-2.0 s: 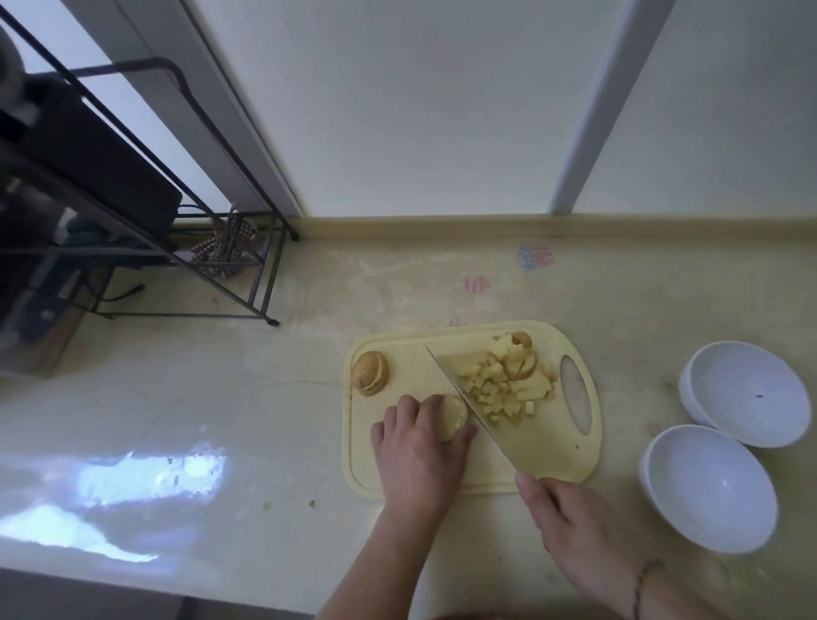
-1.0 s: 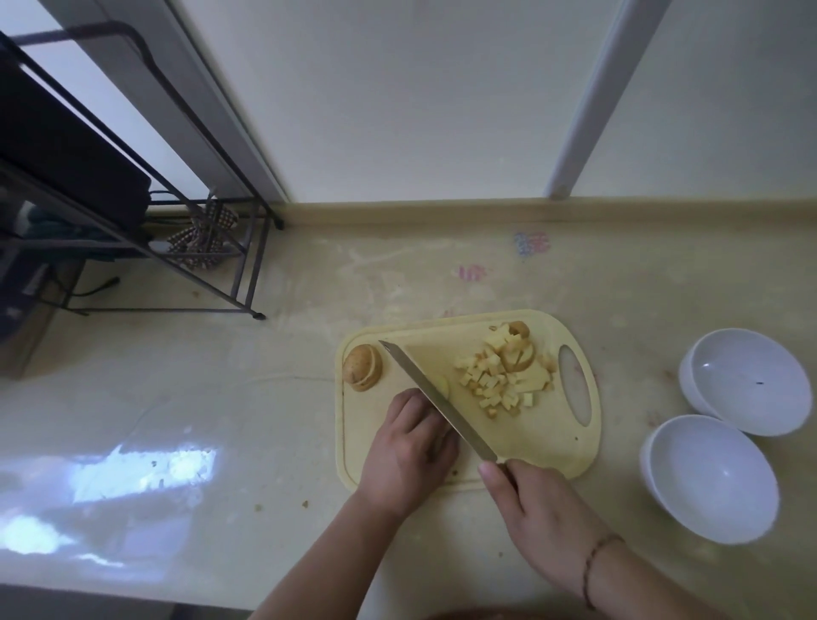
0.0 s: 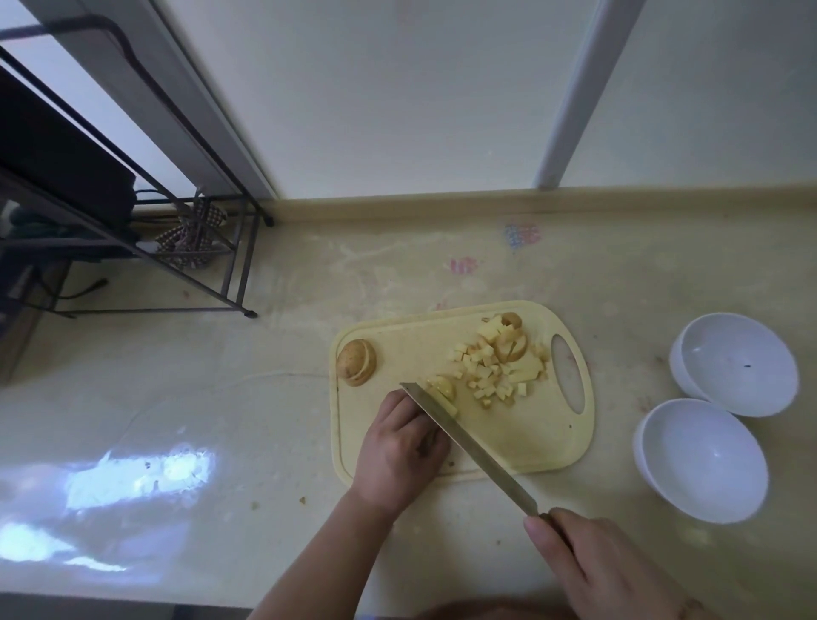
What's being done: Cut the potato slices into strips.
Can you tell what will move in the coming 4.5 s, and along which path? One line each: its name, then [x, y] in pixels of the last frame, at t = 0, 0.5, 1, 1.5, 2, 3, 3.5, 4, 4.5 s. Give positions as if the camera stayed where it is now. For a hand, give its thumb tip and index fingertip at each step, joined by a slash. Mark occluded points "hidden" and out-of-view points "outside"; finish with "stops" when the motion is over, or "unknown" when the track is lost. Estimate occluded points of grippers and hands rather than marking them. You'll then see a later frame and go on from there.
cleaver with wooden handle: [489, 468] [490, 415] [467, 454] [481, 469] [497, 413] [492, 418] [482, 418] [495, 423] [493, 421]
potato slice: [442, 401] [439, 407] [437, 412] [438, 415] [433, 417] hidden hidden hidden hidden
potato end piece with skin: [352, 359] [352, 359] [352, 359] [352, 359] [352, 359] [352, 359] [352, 359] [367, 368] [382, 377]
left hand: [441, 422]/[441, 420] [442, 421]/[442, 419] [434, 430]/[436, 419] [431, 428]/[434, 420] [434, 429]/[432, 424] [445, 388]/[450, 376] [482, 417]/[469, 408] [394, 340]/[401, 318] [388, 395]/[381, 357]
right hand: [528, 513]/[569, 556] [526, 451]/[553, 507] [499, 498]/[533, 546] [517, 516]/[551, 555] [550, 452]/[567, 497] [520, 459]/[546, 510] [482, 476]/[519, 460] [513, 461]/[546, 487] [521, 457]/[556, 499]

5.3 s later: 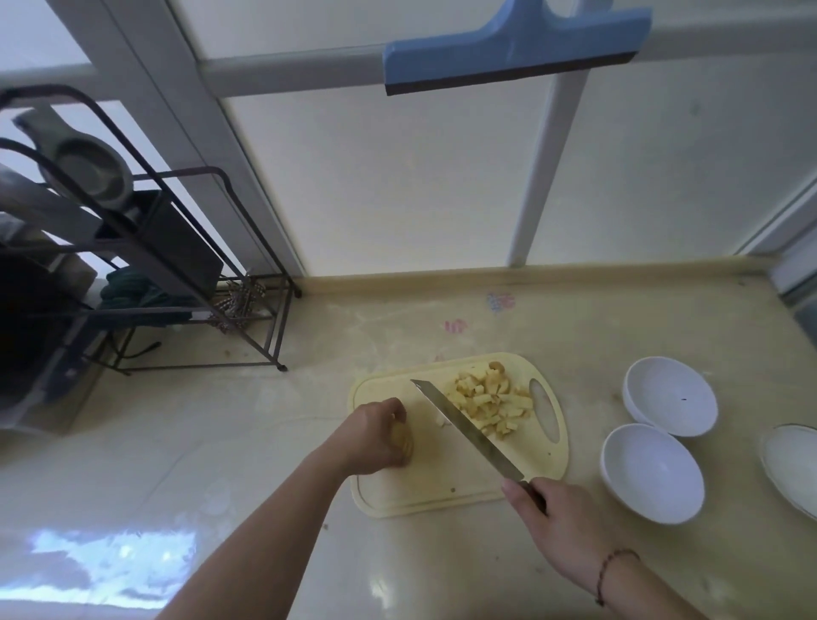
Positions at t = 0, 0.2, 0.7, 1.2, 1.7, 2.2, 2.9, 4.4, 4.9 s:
cleaver with wooden handle: [486, 449] [479, 448] [462, 445] [449, 468] [476, 457] [458, 454] [450, 470] [433, 456] [504, 471]
potato slice: [406, 442] [410, 439] [399, 443] [403, 446] [407, 449] [433, 447] [438, 446] [434, 446] [439, 453]
potato slice: [402, 437] [406, 434] [394, 416] [382, 399] stops
potato end piece with skin: [398, 433] [402, 430] [386, 392] [380, 396] stops
left hand: [401, 454]/[402, 420] [407, 442]/[411, 414] [393, 404]/[385, 375] [405, 456]/[419, 438] [399, 460]/[415, 420] [444, 468]/[427, 432] [437, 461]/[442, 447] [430, 466]/[432, 463] [429, 450]/[440, 439]
right hand: [505, 477]/[538, 521] [497, 477]/[529, 523] [475, 474]/[508, 517] [466, 474]/[479, 527] [491, 462]/[500, 514] [475, 485]/[498, 534] [471, 500]/[488, 551] [454, 493]/[480, 545] [525, 507]/[539, 566]

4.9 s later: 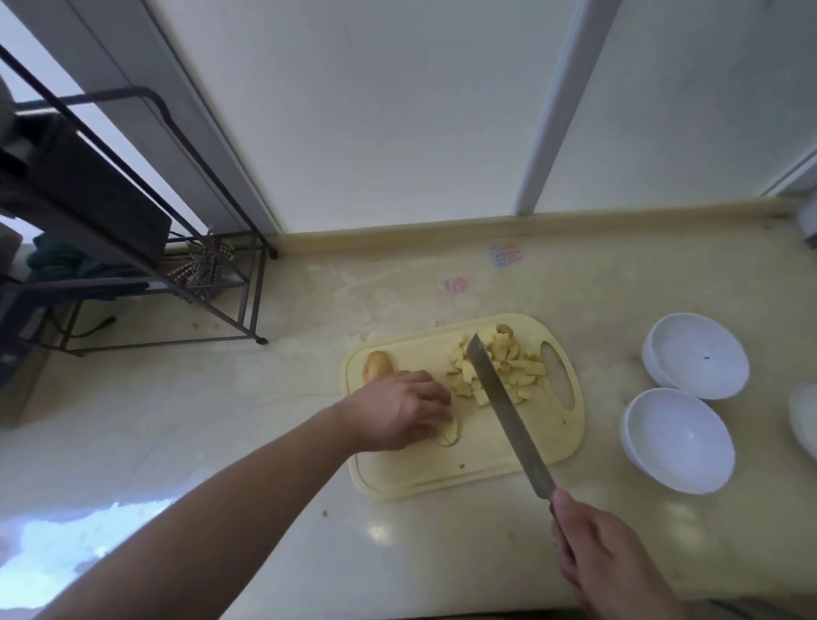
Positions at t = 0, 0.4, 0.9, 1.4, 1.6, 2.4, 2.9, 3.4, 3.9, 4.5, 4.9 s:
cleaver with wooden handle: [525, 450] [520, 448] [495, 430] [459, 431] [471, 450] [449, 442] [445, 442] [460, 445] [464, 488] [470, 458] [440, 496]
potato slice: [446, 427] [447, 433] [437, 399] [435, 400] [435, 399] [432, 404] [432, 406] [425, 408] [423, 406] [415, 424] hidden
left hand: [435, 425]/[446, 412] [437, 431]/[454, 424] [432, 420]/[434, 391] [430, 420]/[438, 404] [431, 421]/[438, 405] [422, 421]/[426, 413] [422, 422]/[427, 414] [412, 425]/[415, 421] [410, 430]/[412, 422] [404, 428]/[409, 421] [343, 421]/[323, 405]
right hand: [551, 491]/[568, 553] [544, 492]/[558, 555] [523, 473]/[542, 523] [491, 473]/[515, 518] [508, 490]/[520, 532] [484, 490]/[504, 535] [477, 485]/[489, 530] [484, 488]/[510, 542] [511, 545]/[521, 574] [495, 496]/[517, 545] [472, 562]/[489, 540]

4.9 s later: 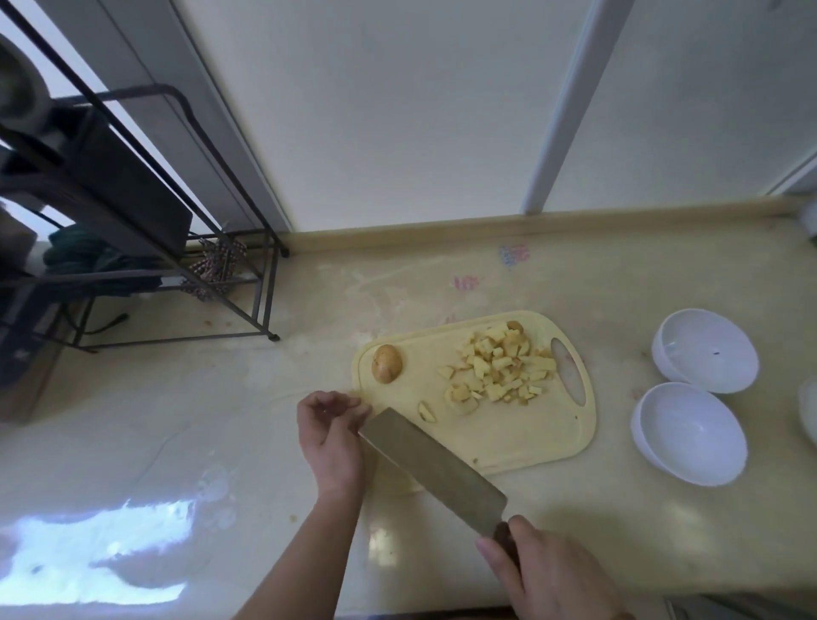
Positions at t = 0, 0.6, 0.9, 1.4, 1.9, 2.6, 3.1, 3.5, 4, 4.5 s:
cleaver with wooden handle: [457, 487] [485, 445] [492, 423] [560, 401] [555, 416] [521, 446] [496, 440] [485, 434] [488, 442] [534, 434]
potato slice: [389, 367] [389, 367] [389, 367] [391, 365] [407, 380] [442, 445] [445, 450] [447, 411] [433, 414] hidden
potato end piece with skin: [387, 363] [387, 363] [387, 363] [388, 361] [404, 376] [412, 418] [386, 377] stops
left hand: [356, 416]/[338, 399] [350, 402]/[355, 397] [359, 405]/[358, 397] [387, 369]/[371, 347] [410, 396]/[399, 356] [420, 419]/[417, 405] [463, 473]/[446, 432] [444, 418]/[442, 412] [410, 418]/[413, 406] [492, 393]/[478, 379]
right hand: [494, 550]/[506, 532] [524, 513]/[516, 481] [513, 467]/[532, 502] [581, 408]/[585, 459] [590, 418]/[606, 480] [554, 440]/[576, 503] [526, 451]/[554, 502] [512, 468]/[542, 519] [523, 488]/[539, 517] [571, 490]/[560, 476]

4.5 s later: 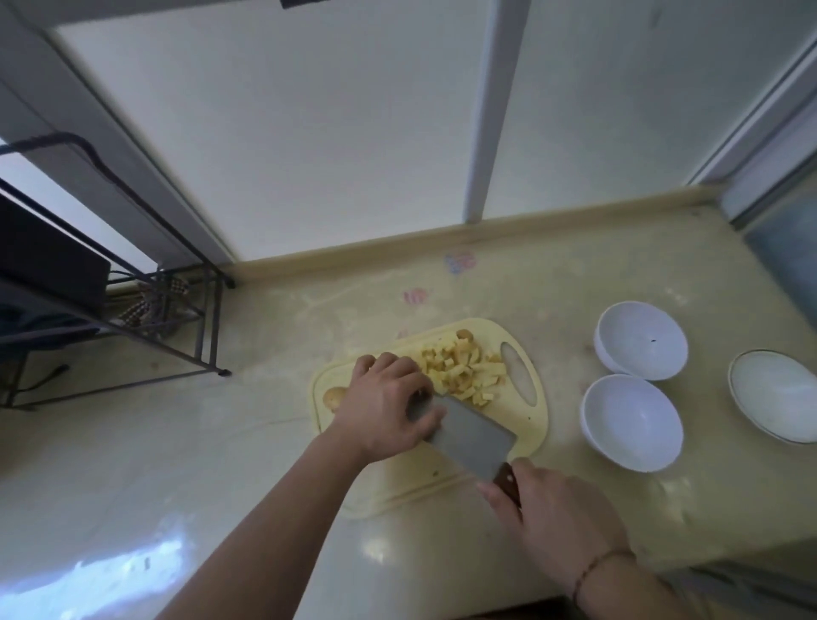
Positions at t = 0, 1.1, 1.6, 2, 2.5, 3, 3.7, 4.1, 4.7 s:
cleaver with wooden handle: [477, 446] [448, 463] [439, 470] [424, 447] [428, 466] [426, 469] [422, 474] [406, 457] [428, 482]
left hand: [441, 407]/[429, 393] [404, 458]/[403, 437] [406, 447]/[411, 436] [407, 447]/[409, 438] [400, 454]/[399, 441] [400, 453]/[402, 439] [397, 452]/[397, 448] [396, 452]/[398, 448] [353, 394]/[358, 385]
right hand: [507, 501]/[510, 482] [475, 492]/[503, 545] [473, 511]/[503, 560] [450, 473]/[475, 522] [460, 499]/[491, 548] [455, 501]/[485, 552] [453, 508]/[491, 556] [437, 494]/[466, 541] [457, 526]/[488, 547]

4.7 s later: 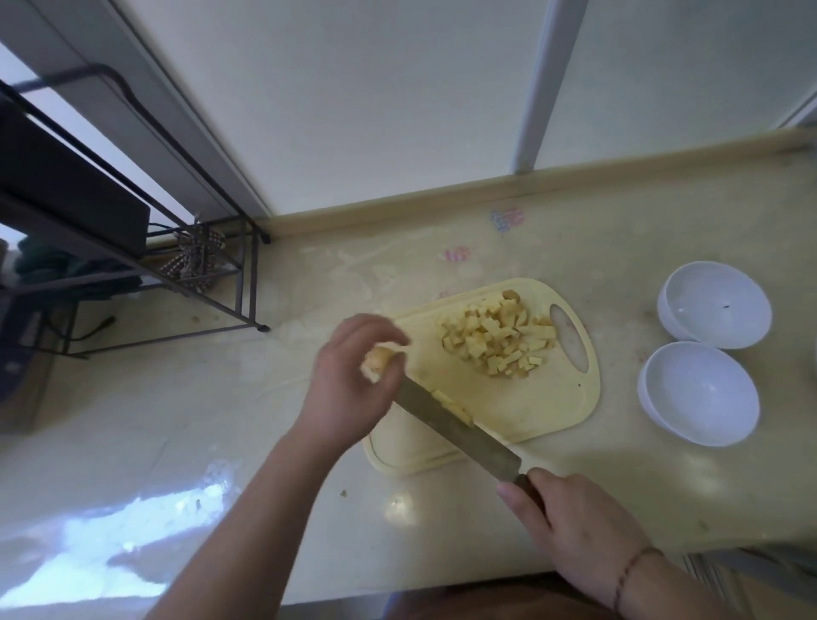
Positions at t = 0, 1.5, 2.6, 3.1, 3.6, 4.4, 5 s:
cleaver with wooden handle: [475, 444] [465, 442] hidden hidden [572, 481] [557, 468] [561, 474]
left hand: [398, 352]/[404, 342] [446, 390]/[458, 388] [432, 389]/[430, 389] [432, 385]/[427, 388] [438, 406]/[454, 388] [431, 386]/[454, 385] [430, 396]/[453, 395]
right hand: [509, 489]/[537, 512] [479, 473]/[515, 501] unknown

